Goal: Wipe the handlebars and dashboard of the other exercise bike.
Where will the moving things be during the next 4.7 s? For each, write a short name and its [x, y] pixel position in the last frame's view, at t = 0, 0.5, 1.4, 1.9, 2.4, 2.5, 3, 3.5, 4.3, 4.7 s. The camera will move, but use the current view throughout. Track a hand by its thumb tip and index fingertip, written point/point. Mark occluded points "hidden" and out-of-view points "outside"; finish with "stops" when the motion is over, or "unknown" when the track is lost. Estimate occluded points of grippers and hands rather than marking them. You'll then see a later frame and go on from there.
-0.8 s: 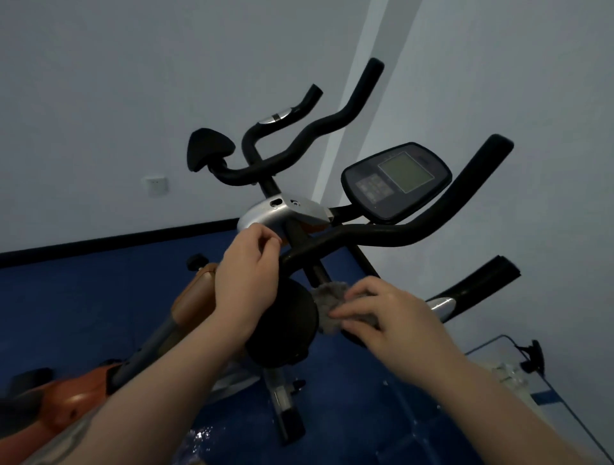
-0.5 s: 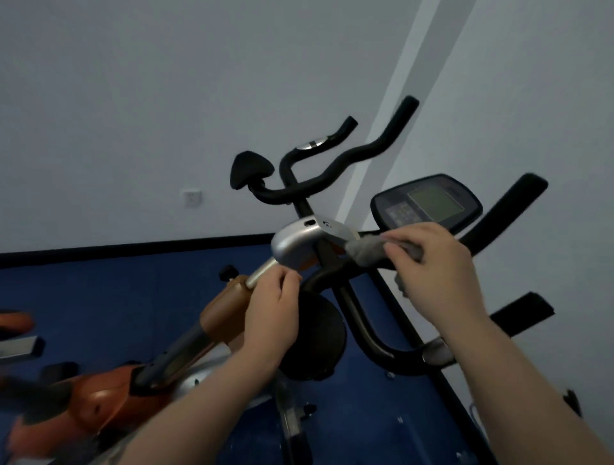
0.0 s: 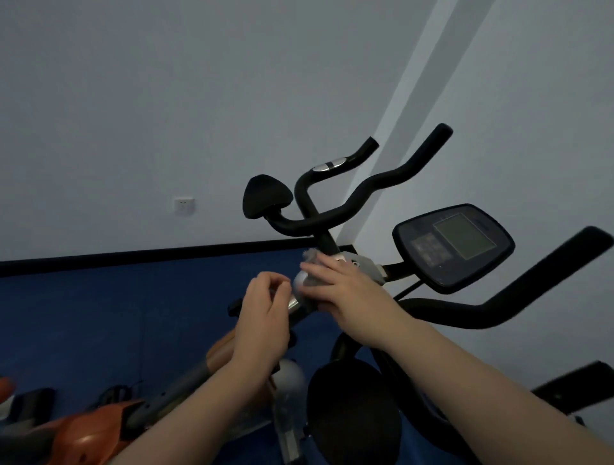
gray rag: [310, 275] [326, 275] [340, 259] [370, 272] [407, 227] [404, 248] [437, 257] [414, 234] [431, 268] [405, 264]
left hand: [286, 280]/[293, 283] [300, 238]/[309, 240] [321, 240]/[330, 238] [350, 239]/[355, 234] [381, 248]/[389, 241] [381, 250]/[389, 244] [380, 254]/[386, 252] [380, 252]/[385, 256] [377, 254]/[379, 262] [370, 252]/[377, 256]
right hand: [320, 297]/[299, 281] [350, 265]/[367, 258] [341, 258]/[359, 254] [386, 246]/[379, 256] [400, 237]/[415, 212] [398, 263]/[404, 232] [436, 266]/[463, 239] [411, 239]/[431, 216] [424, 279]/[451, 243] [421, 277]/[425, 269]

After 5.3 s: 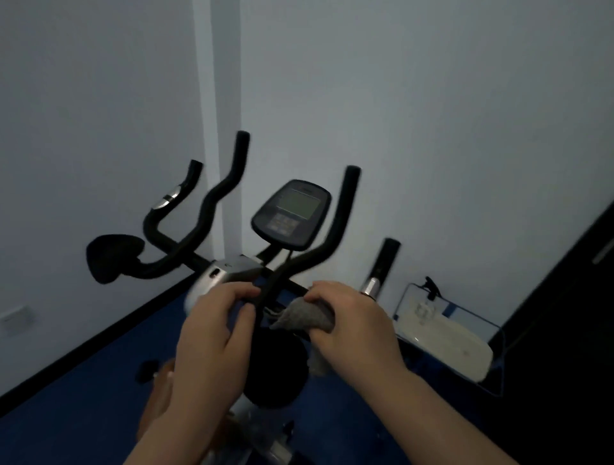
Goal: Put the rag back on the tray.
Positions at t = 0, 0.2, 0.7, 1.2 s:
gray rag: [306, 320] [429, 418] outside [511, 423]
left hand: [249, 305]/[261, 289] [397, 393]/[407, 374] [471, 459]/[470, 451] [452, 393]/[450, 395]
right hand: [312, 328]/[302, 304] [425, 422]/[417, 391] outside [512, 418]/[512, 414]

